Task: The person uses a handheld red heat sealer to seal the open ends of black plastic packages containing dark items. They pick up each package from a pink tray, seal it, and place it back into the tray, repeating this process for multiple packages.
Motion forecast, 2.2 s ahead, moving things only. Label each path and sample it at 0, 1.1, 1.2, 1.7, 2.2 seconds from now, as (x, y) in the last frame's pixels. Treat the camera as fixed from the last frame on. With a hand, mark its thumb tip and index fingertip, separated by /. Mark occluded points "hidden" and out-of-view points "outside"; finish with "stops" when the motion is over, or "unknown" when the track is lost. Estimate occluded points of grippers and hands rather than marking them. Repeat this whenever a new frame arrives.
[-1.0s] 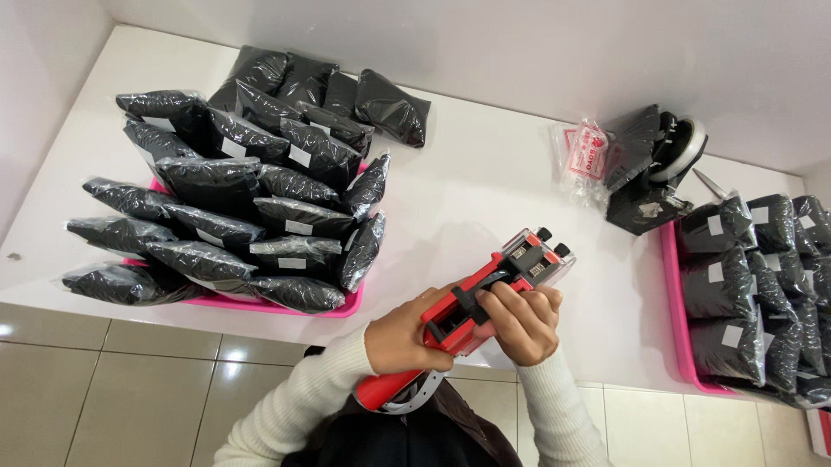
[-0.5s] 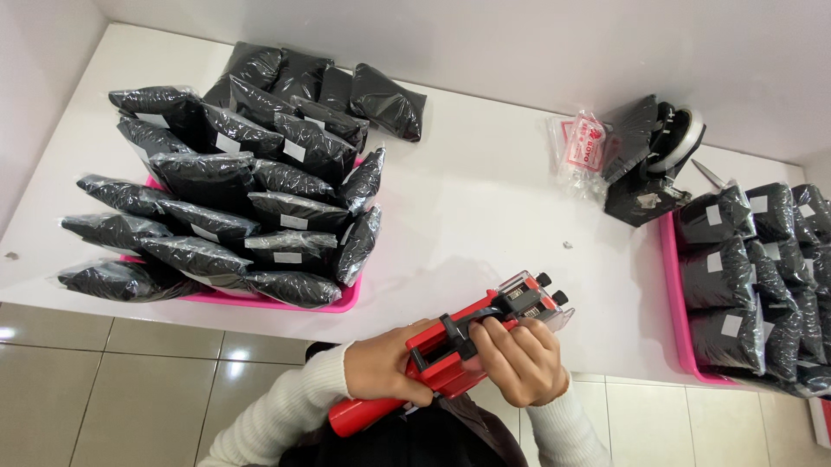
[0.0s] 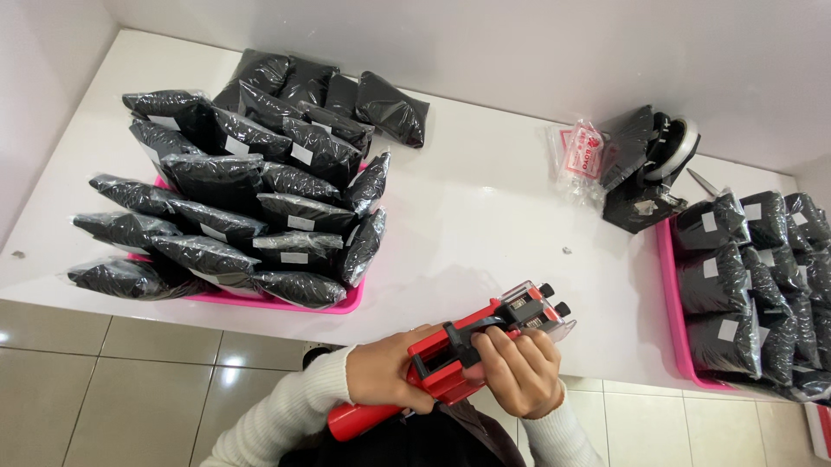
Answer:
red handheld labeling gun (sealer): (457, 355) (508, 228) (500, 232) (480, 232) (481, 232)
left hand: (430, 406)/(464, 355) (491, 270)/(507, 237) (452, 295)/(504, 238) (443, 294)/(493, 230) (441, 293)/(493, 229)
right hand: (470, 369)/(481, 340) (517, 296)/(520, 255) (512, 284)/(518, 259) (515, 260)/(506, 250) (516, 266)/(507, 257)

